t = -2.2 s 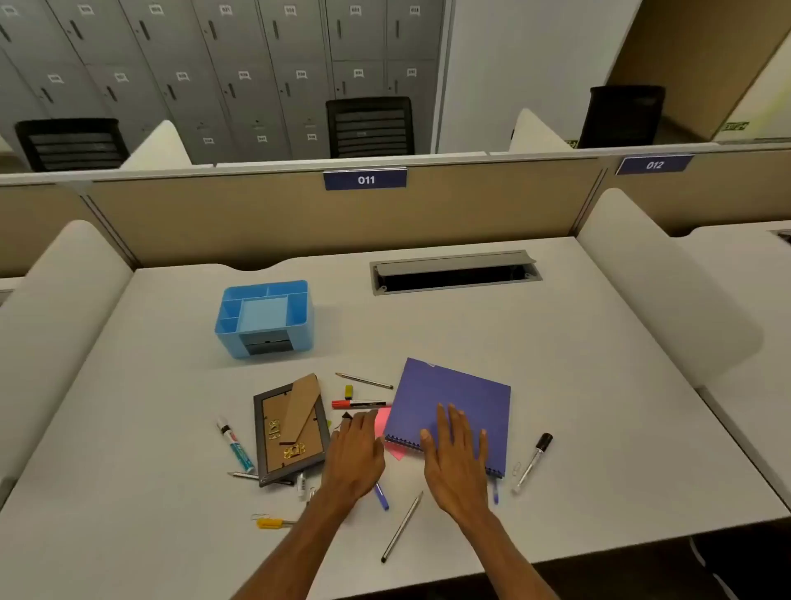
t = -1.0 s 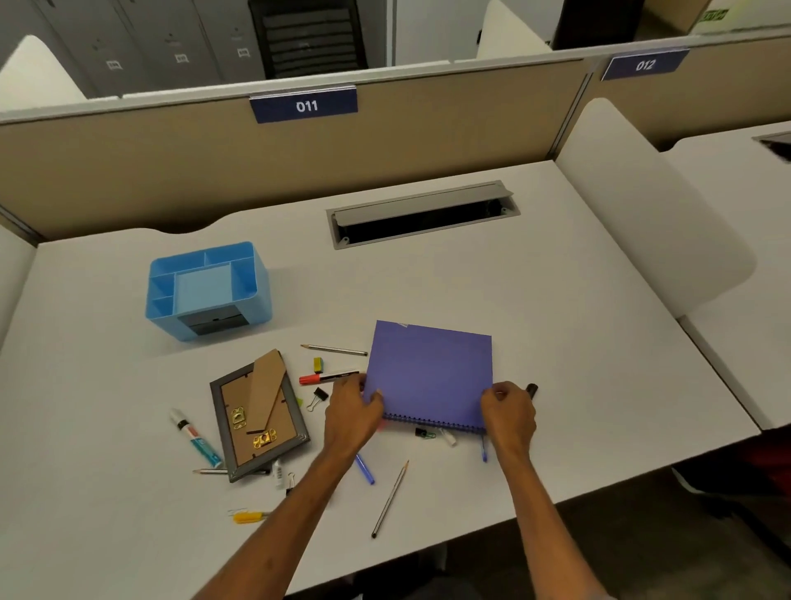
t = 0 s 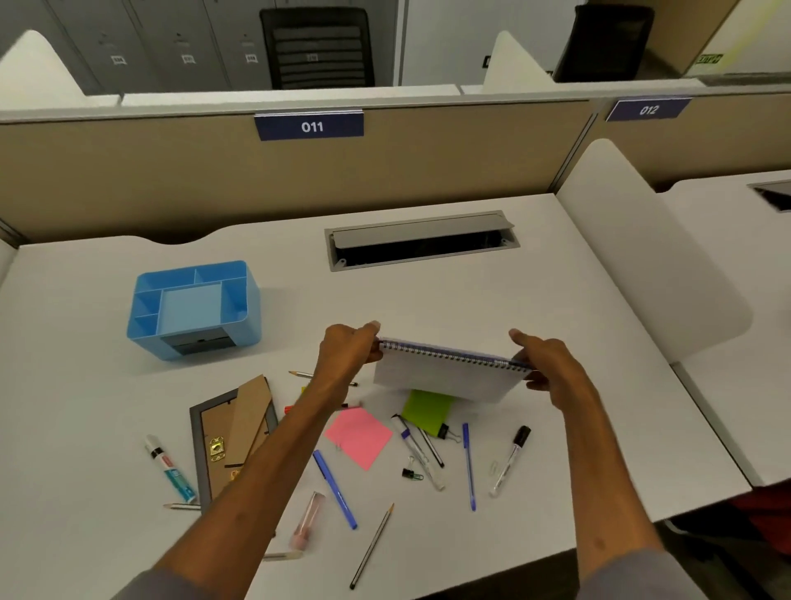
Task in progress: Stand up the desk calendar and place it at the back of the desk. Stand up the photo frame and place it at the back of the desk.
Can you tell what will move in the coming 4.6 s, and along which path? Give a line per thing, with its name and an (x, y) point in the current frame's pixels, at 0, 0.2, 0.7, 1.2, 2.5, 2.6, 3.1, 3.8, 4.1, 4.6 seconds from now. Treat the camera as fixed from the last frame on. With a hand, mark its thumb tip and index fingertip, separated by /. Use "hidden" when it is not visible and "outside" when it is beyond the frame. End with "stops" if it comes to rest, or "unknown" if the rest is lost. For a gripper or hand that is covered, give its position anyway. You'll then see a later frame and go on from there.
purple spiral desk calendar: (450, 369) (453, 346) (452, 332) (458, 322) (467, 306) stops
black photo frame: (231, 439) (231, 439) (231, 439) (231, 439) (231, 439) (231, 439) (252, 440) (256, 438) (253, 429) (256, 421)
left hand: (375, 324)/(379, 344) (386, 308)/(383, 326) (386, 280)/(396, 323) (399, 279)/(416, 309) (367, 308)/(369, 318) (341, 327)/(341, 327) (216, 428)/(203, 413) (189, 448)/(190, 423) (191, 456)/(200, 418) (199, 447)/(197, 408)
right hand: (512, 333)/(513, 360) (517, 309)/(517, 338) (531, 301)/(515, 324) (529, 302)/(516, 305) (543, 347)/(539, 344) (518, 360)/(518, 354) (309, 420)/(300, 422) (288, 430)/(283, 429) (284, 422)/(280, 429) (290, 415)/(283, 421)

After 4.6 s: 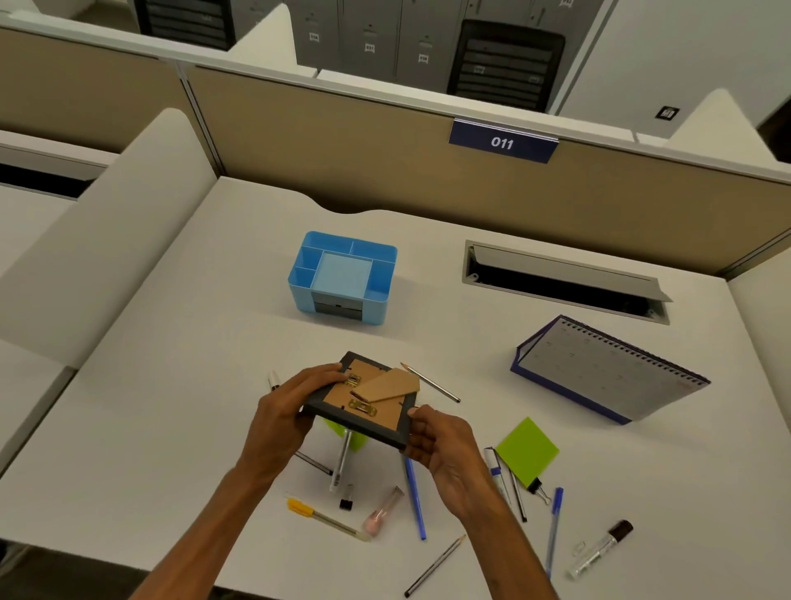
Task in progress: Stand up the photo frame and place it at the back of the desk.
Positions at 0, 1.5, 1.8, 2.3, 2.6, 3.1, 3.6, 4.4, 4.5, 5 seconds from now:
black photo frame: (365, 398) (370, 409) (390, 401) (411, 354) (456, 329) (476, 315) (472, 319) stops
left hand: (326, 404)/(339, 370) (382, 359)/(392, 367) (365, 353)/(394, 369) (375, 321)/(403, 324) (431, 298)/(443, 297) (447, 275)/(470, 286) (444, 282)/(468, 292) (411, 337)/(411, 329) (399, 348)/(400, 339) (399, 440)/(406, 428)
right hand: (413, 411)/(402, 413) (436, 409)/(421, 396) (463, 401)/(437, 394) (502, 385)/(487, 382) (506, 323)/(475, 328) (512, 328)/(496, 324) (509, 331)/(498, 334) (496, 376)/(499, 362) (492, 391)/(494, 374) (480, 491)/(471, 470)

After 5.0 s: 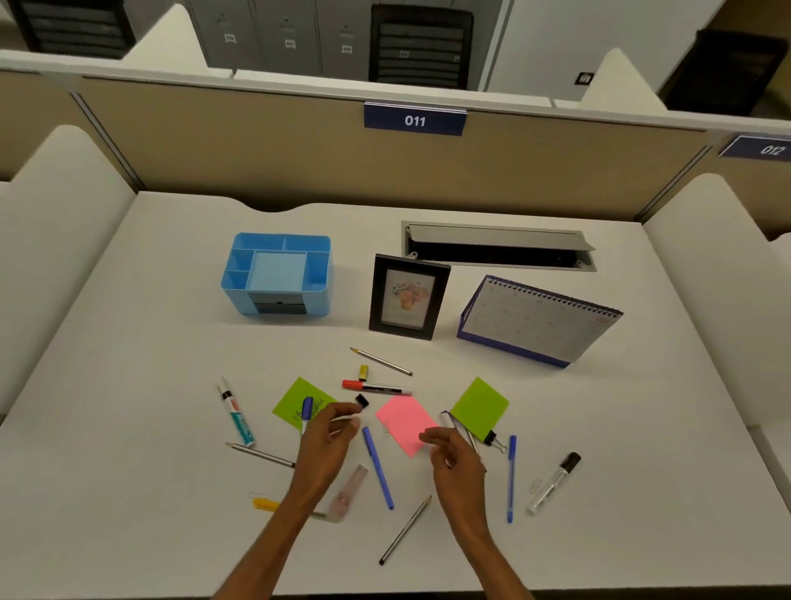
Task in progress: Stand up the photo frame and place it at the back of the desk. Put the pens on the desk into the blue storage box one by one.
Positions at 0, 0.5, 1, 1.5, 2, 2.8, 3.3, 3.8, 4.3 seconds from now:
solid blue pen: (378, 468) (378, 468) (380, 474) (376, 465) (310, 337) (239, 247) (234, 253) stops
left hand: (355, 421)/(359, 408) (377, 438)/(363, 422) (376, 437)/(365, 429) (370, 424)/(367, 415) (285, 367)/(276, 348) (219, 393)/(230, 388) (211, 396)/(217, 386) (317, 411)/(323, 403) (474, 445)/(472, 437)
right hand: (438, 453)/(426, 434) (417, 468)/(408, 454) (411, 464)/(399, 450) (376, 441)/(375, 426) (307, 325)/(311, 319) (231, 234)/(243, 235) (243, 248)/(246, 247) (346, 360)/(335, 357) (498, 456)/(489, 451)

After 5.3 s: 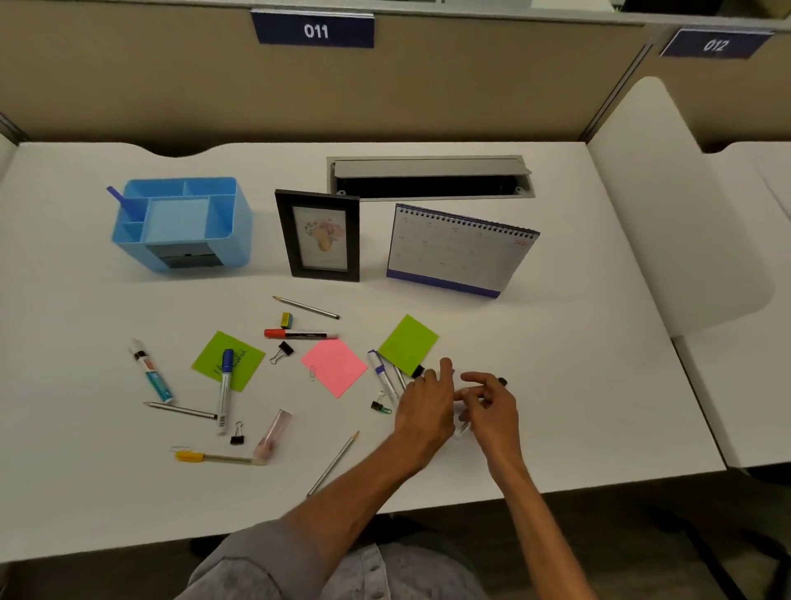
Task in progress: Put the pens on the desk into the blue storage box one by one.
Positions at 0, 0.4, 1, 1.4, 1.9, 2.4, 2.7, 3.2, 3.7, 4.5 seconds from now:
blue capped ballpoint pen: (435, 366) (436, 352) (285, 295) (159, 235) (114, 188) (123, 199) (123, 205) stops
left hand: (442, 411)/(445, 365) (434, 368)/(427, 345) (285, 307)/(276, 290) (166, 300)/(149, 276) (111, 314)/(100, 290) (125, 317)/(115, 295) (129, 331)/(125, 308) (144, 400)/(139, 373) (169, 461)/(176, 442) (179, 462)/(180, 460)
right hand: (470, 391)/(464, 377) (455, 359)/(451, 352) (285, 295)/(285, 284) (154, 217)/(164, 211) (100, 171)/(116, 168) (111, 193)/(119, 187) (124, 209)/(124, 201) (175, 331)/(175, 325) (213, 418)/(208, 412) (212, 463)/(209, 458)

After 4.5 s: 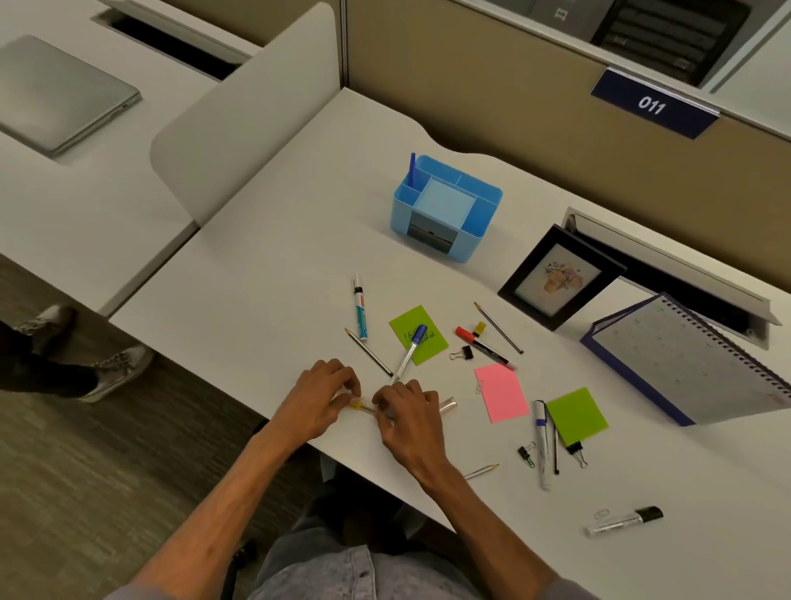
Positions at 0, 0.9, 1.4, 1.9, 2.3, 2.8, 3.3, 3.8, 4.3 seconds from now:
yellow capped pen: (370, 409) (393, 333) (438, 169) (420, 163) (415, 174) stops
blue capped white marker: (409, 354) (409, 354) (409, 354) (409, 354) (409, 354) (409, 354) (411, 351) (432, 315) (438, 258)
left hand: (354, 393)/(357, 393) (382, 322)/(382, 317) (392, 263)/(395, 245) (372, 271)/(378, 255) (375, 278)/(385, 264) (399, 302)/(407, 295) (424, 353)/(410, 332) (437, 320)/(425, 314) (437, 266)/(430, 255)
right hand: (379, 411)/(377, 405) (386, 332)/(386, 328) (439, 159)/(450, 159) (416, 158)/(426, 162) (421, 165)/(427, 165) (447, 235)/(447, 229) (449, 327)/(443, 320) (439, 311)/(442, 308) (440, 246)/(446, 244)

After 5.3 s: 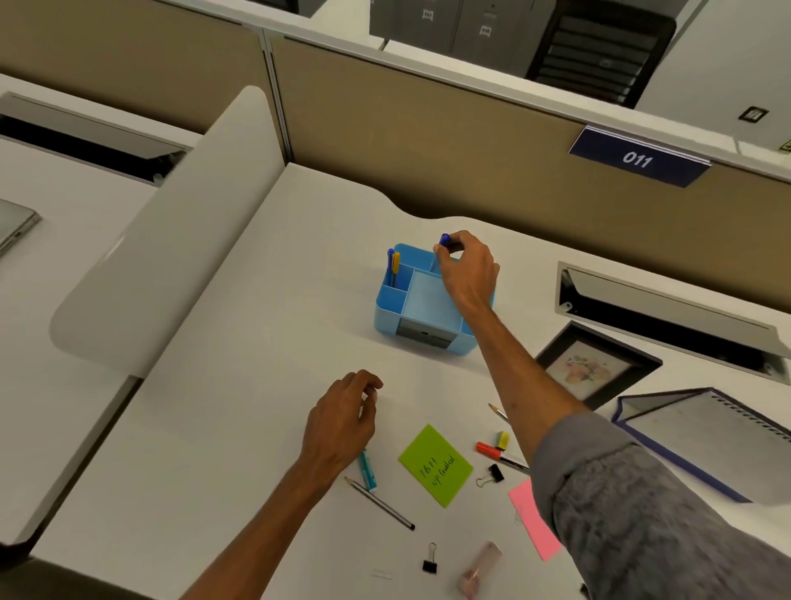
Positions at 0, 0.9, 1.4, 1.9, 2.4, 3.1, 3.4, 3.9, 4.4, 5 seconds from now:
teal and white marker: (367, 466) (363, 454) (386, 452) (420, 403) (459, 248) (429, 256) (433, 261) stops
red capped marker: (504, 459) (504, 459) (504, 459) (504, 459) (504, 459) (504, 459) (504, 459) (504, 459) (500, 458) (493, 437)
left hand: (370, 397)/(377, 386) (365, 430)/(341, 399) (381, 428)/(358, 394) (416, 397)/(401, 380) (404, 386)/(404, 361) (381, 403)/(388, 377) (398, 407)/(406, 385) (487, 454)/(491, 433) (483, 457)/(490, 443) (500, 434)/(493, 426)
right hand: (439, 244)/(449, 242) (456, 374)/(456, 362) (415, 430)/(410, 424) (407, 377)/(413, 370) (468, 221)/(471, 219) (430, 241)/(440, 235) (452, 257)/(460, 246) (548, 432)/(547, 421) (562, 470)/(559, 459) (512, 447)/(510, 431)

